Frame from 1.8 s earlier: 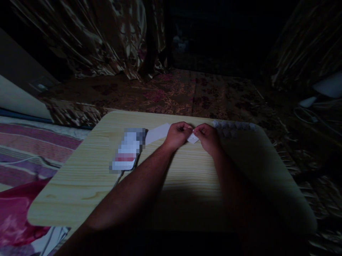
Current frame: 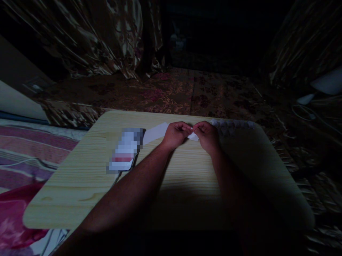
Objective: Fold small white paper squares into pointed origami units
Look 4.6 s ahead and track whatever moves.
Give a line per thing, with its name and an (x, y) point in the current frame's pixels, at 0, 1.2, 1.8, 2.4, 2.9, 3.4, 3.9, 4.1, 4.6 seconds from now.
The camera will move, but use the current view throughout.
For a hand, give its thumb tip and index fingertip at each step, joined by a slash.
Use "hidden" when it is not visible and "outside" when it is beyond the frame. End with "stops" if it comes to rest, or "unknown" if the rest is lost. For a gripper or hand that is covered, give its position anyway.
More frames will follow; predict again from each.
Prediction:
left hand: (195, 131)/(192, 131) (192, 128)/(190, 131) (191, 126)/(190, 129) (190, 125)/(189, 129) (190, 125)/(189, 128) (189, 125)/(188, 128) (189, 126)/(188, 129) (190, 126)/(188, 130) (191, 128)/(189, 131)
right hand: (193, 128)/(194, 129) (195, 126)/(194, 126) (192, 129)/(193, 130) (196, 124)/(193, 129) (191, 130)/(192, 132) (191, 130)/(192, 131) (192, 131)/(192, 132) (192, 131)/(192, 132) (189, 133)/(190, 134)

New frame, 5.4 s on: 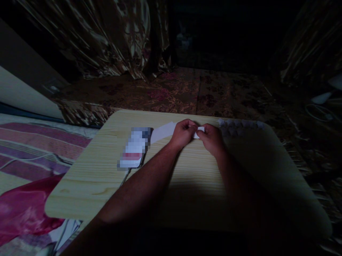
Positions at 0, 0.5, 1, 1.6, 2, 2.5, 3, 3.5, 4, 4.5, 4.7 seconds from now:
small folded white paper: (199, 132) (198, 132) (199, 127) (196, 127) (193, 126) (192, 127) (194, 129) (194, 130) (198, 131) stops
left hand: (198, 127)/(196, 129) (198, 124)/(195, 130) (196, 123)/(193, 125) (198, 126)/(195, 122) (194, 124)/(192, 120) (193, 122)/(190, 121) (194, 125)/(194, 122) (194, 125)/(194, 123) (198, 129)/(196, 124) stops
right hand: (197, 132)/(197, 132) (197, 130)/(197, 132) (196, 130)/(197, 133) (198, 129)/(200, 134) (195, 133)/(198, 128) (195, 132)/(198, 127) (196, 132)/(196, 125) (197, 129)/(197, 129) (200, 125)/(201, 127) stops

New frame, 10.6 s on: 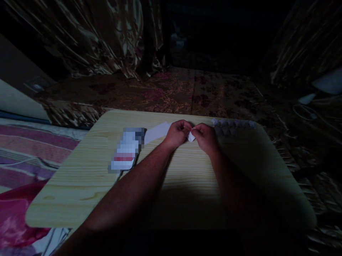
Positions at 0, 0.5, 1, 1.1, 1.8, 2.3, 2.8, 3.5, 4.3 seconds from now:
small folded white paper: (191, 137) (191, 136) (191, 134) (191, 133) (192, 131) (192, 131) (193, 135) (194, 129) (193, 129)

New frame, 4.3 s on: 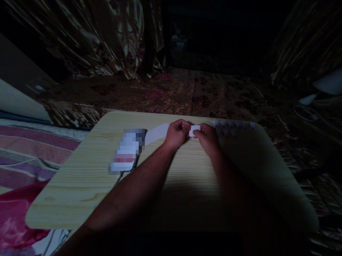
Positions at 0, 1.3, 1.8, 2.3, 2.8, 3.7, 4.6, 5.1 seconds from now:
small folded white paper: (194, 130) (194, 132) (196, 127) (194, 123) (191, 124) (190, 125) (189, 127) (188, 125)
left hand: (192, 125)/(190, 128) (193, 129)/(191, 130) (195, 132)/(190, 136) (191, 127)/(188, 131) (191, 129)/(187, 121) (194, 130)/(192, 128) (194, 127)/(189, 127) (192, 127)/(187, 125)
right hand: (194, 132)/(194, 132) (192, 132)/(193, 134) (196, 129)/(196, 132) (198, 125)/(198, 127) (196, 126)/(200, 124) (195, 128)/(195, 128) stops

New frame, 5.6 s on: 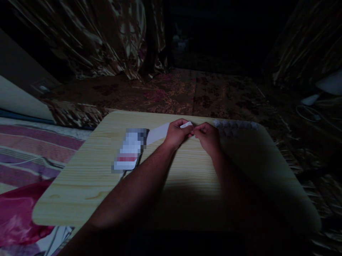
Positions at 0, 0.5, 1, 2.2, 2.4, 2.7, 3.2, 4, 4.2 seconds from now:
small folded white paper: (186, 125) (186, 124) (188, 125) (192, 133) stops

